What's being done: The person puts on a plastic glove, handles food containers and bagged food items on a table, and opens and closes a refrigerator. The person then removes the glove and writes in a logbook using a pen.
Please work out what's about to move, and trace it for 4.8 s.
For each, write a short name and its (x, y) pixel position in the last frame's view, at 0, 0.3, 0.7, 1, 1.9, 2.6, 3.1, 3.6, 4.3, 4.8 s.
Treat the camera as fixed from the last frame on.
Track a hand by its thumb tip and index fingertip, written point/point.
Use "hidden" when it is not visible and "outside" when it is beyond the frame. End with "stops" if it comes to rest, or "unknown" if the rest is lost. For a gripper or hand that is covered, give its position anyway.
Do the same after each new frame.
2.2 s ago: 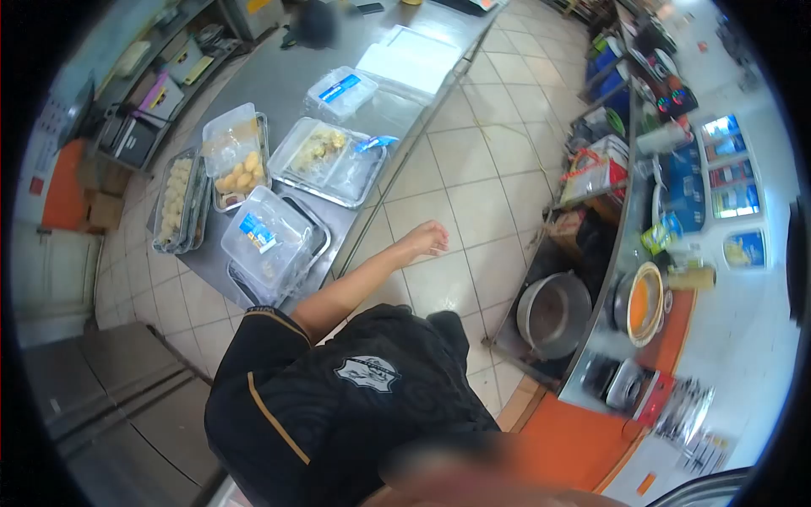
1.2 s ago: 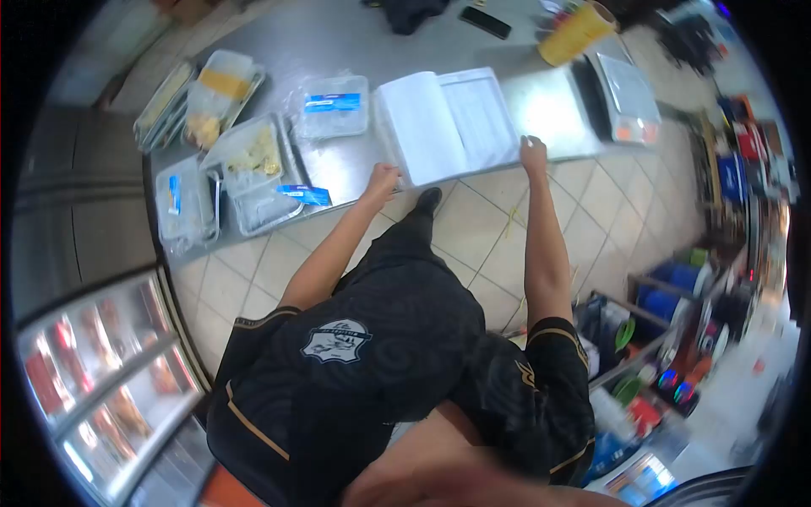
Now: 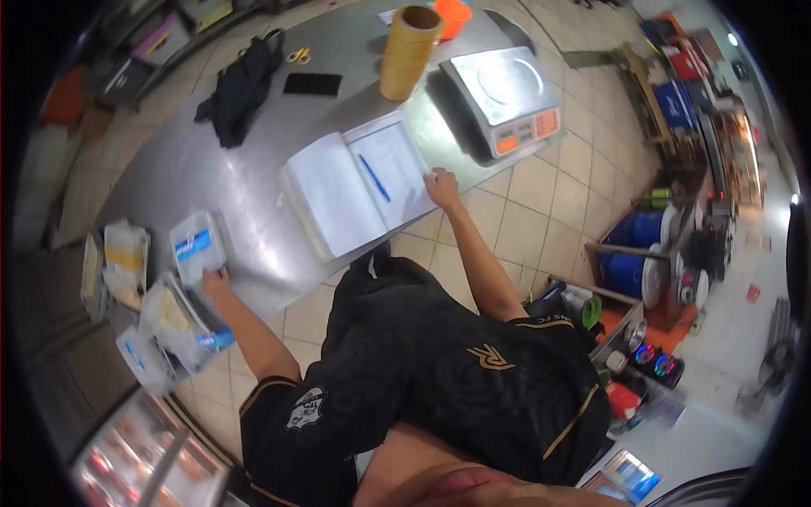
empty clear plastic container with blue label: (198, 248) (197, 233) (474, 166) (632, 164) (640, 94) outside outside outside hidden hidden
left hand: (220, 267)/(206, 267) (197, 268)/(193, 263) (410, 164)/(403, 165) (596, 150)/(593, 150) (578, 72)/(576, 76) (550, 50)/(549, 53) outside (587, 18)/(585, 21) (619, 18)/(617, 20) (632, 74)/(630, 75)
right hand: (427, 175)/(436, 172) (442, 212)/(444, 208) (510, 216)/(496, 186) (628, 196)/(620, 178) (643, 110)/(639, 112) outside outside outside (601, 19)/(600, 24) (594, 62)/(589, 64)

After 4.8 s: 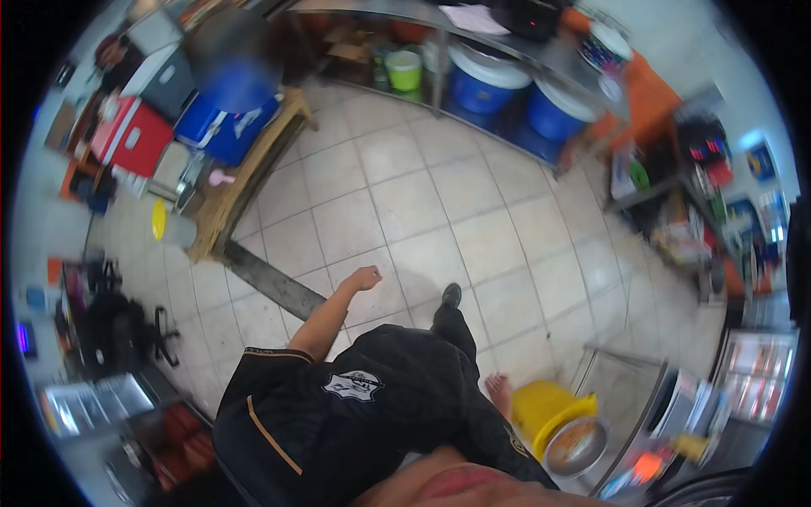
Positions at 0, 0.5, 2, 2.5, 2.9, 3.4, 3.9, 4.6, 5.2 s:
blue and white glove packet: (617, 484) (617, 484) (617, 484) (617, 484) (617, 484) (617, 484) (617, 484) (601, 477) (605, 479)
left hand: (382, 280)/(378, 277) (387, 241)/(391, 247) (596, 176)/(592, 173) (691, 248)/(688, 249) (701, 288)/(697, 288) (703, 308)/(700, 307) (706, 336)/(702, 333) (709, 347)/(707, 345) (707, 351)/(704, 348)
right hand: (502, 373)/(496, 371) (548, 220)/(545, 221) (681, 280)/(675, 277) (680, 298)/(675, 297) (695, 319)/(691, 310) (700, 314)/(696, 307) (672, 449)/(664, 450) (596, 488)/(593, 488) (597, 493)/(592, 492)

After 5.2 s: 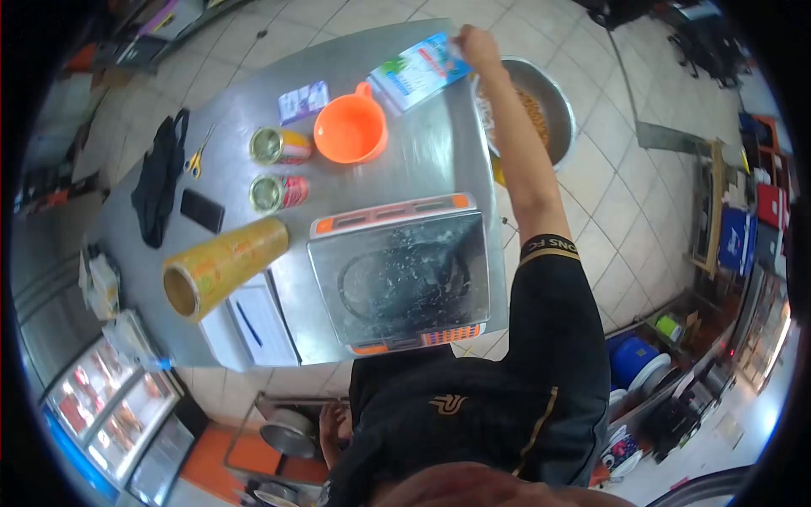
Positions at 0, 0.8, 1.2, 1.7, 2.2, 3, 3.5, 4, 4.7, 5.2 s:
blue and white glove packet: (419, 72) (399, 91) (417, 102) (414, 108) (418, 125) (418, 125) hidden hidden hidden hidden
clear plastic glove: hidden hidden hidden (516, 204) (427, 401) (254, 478) (201, 441) (154, 400) (131, 380) (128, 382)
left hand: (337, 405)/(340, 401) (444, 268)/(453, 246) (446, 149)/(463, 126) (432, 162)/(453, 129) (421, 383)/(426, 353) (246, 489)/(230, 468) (194, 443)/(184, 430) (155, 404)/(156, 400) (137, 390)/(136, 387) (134, 389)/(132, 385)
right hand: (447, 39)/(459, 40) (427, 115)/(434, 114) (441, 142)/(445, 146) (528, 221)/(530, 225) (454, 409)/(473, 394) (263, 488)/(259, 478) (197, 440)/(193, 431) (149, 400)/(150, 394) (129, 392)/(121, 388) (135, 390)/(132, 388)

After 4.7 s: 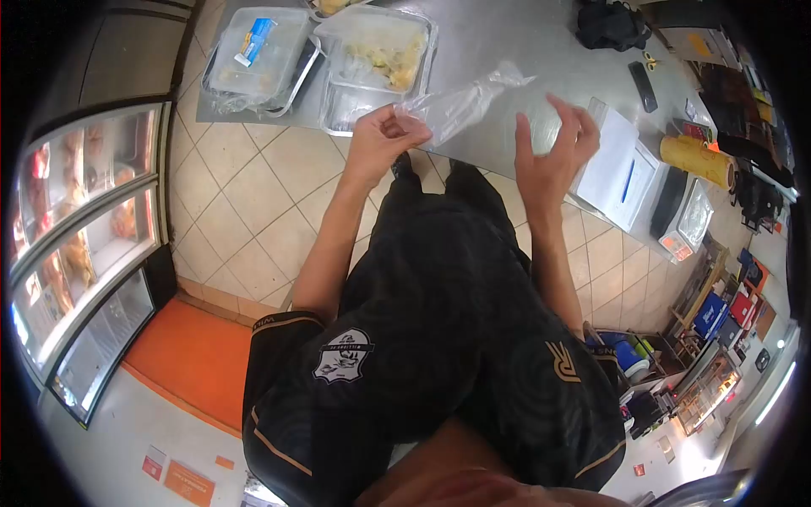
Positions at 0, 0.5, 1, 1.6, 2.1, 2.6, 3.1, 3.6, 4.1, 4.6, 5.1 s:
clear plastic glove: (466, 104) (453, 99) (483, 68) (512, 61) (494, 62) (523, 62) (550, 62) (564, 74) (567, 94) (579, 76) (570, 76)
left hand: (426, 134)/(423, 126) (454, 125)/(453, 112) (488, 88)/(480, 83) (515, 123)/(514, 115) (523, 117)/(531, 104) (518, 116)/(520, 100) (538, 105)/(544, 98) (554, 100)/(549, 84) (524, 77)/(512, 71) (582, 110)/(584, 103) (587, 118)/(586, 113)
right hand: (515, 123)/(541, 100) (479, 131)/(482, 119) (492, 120)/(496, 95) (546, 85)/(503, 61) (501, 91)/(499, 68) (565, 68)/(523, 42) (604, 79)/(550, 37) (591, 75)/(552, 52) (618, 103)/(578, 69) (623, 88)/(578, 50) (607, 79)/(583, 53)

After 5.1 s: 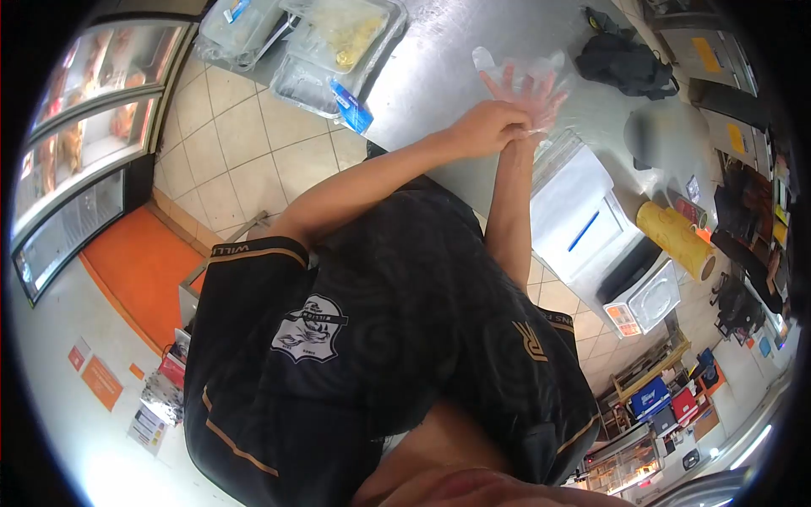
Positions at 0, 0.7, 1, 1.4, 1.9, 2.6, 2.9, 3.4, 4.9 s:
clear hinged food container: (345, 32) (345, 32) (345, 34) (404, 8) (495, 88) (452, 87) (448, 78) stops
clear plastic bag of yellow food: (351, 37) (351, 37) (349, 37) (352, 41) (456, 79) (452, 89) (455, 79) (457, 76) (456, 72)
left hand: (523, 137)/(525, 133) (327, 48)/(316, 40) (306, 33)/(299, 32) (291, 34)/(287, 33) (401, 52)/(396, 51) (423, 56)/(430, 49) (420, 79)/(442, 70) (420, 69)/(431, 67) (410, 78)/(425, 67)
right hand: (572, 103)/(556, 71) (394, 48)/(412, 33) (365, 15)/outside outside (527, 90)/(538, 83) (501, 109)/(501, 114) (477, 107)/(493, 100) (453, 99)/(462, 97) (445, 93)/(449, 91)

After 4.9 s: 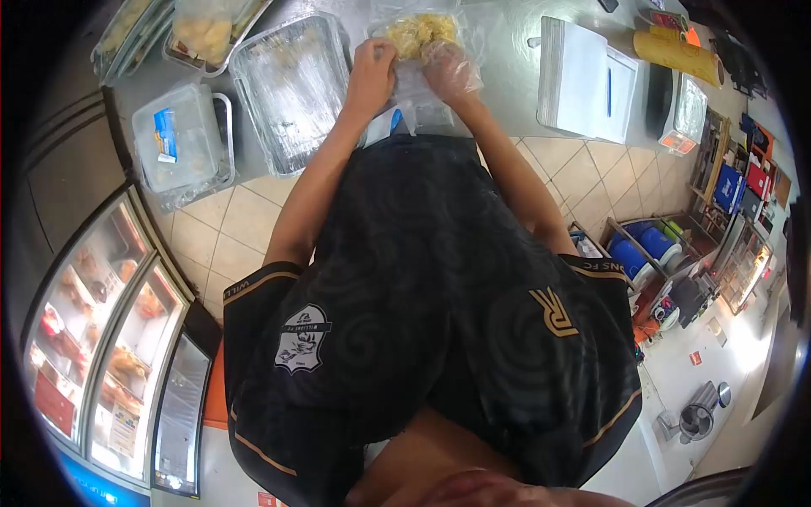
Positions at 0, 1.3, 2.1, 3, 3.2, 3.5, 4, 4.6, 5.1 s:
left hand: (390, 70)/(398, 52) (398, 71)/(400, 68) (394, 74)/(392, 62) (392, 75)/(394, 63) (393, 75)/(395, 60) (393, 71)/(397, 37) (386, 58)/(385, 34) (403, 46)/(402, 20) (396, 47)/(397, 38)
right hand: (431, 61)/(433, 57) (412, 68)/(433, 42) (412, 37)/(424, 30) (460, 50)/(447, 30) (465, 56)/(454, 35) (434, 48)/(434, 38) (422, 22)/(423, 16) (440, 32)/(446, 20) (437, 44)/(429, 35)

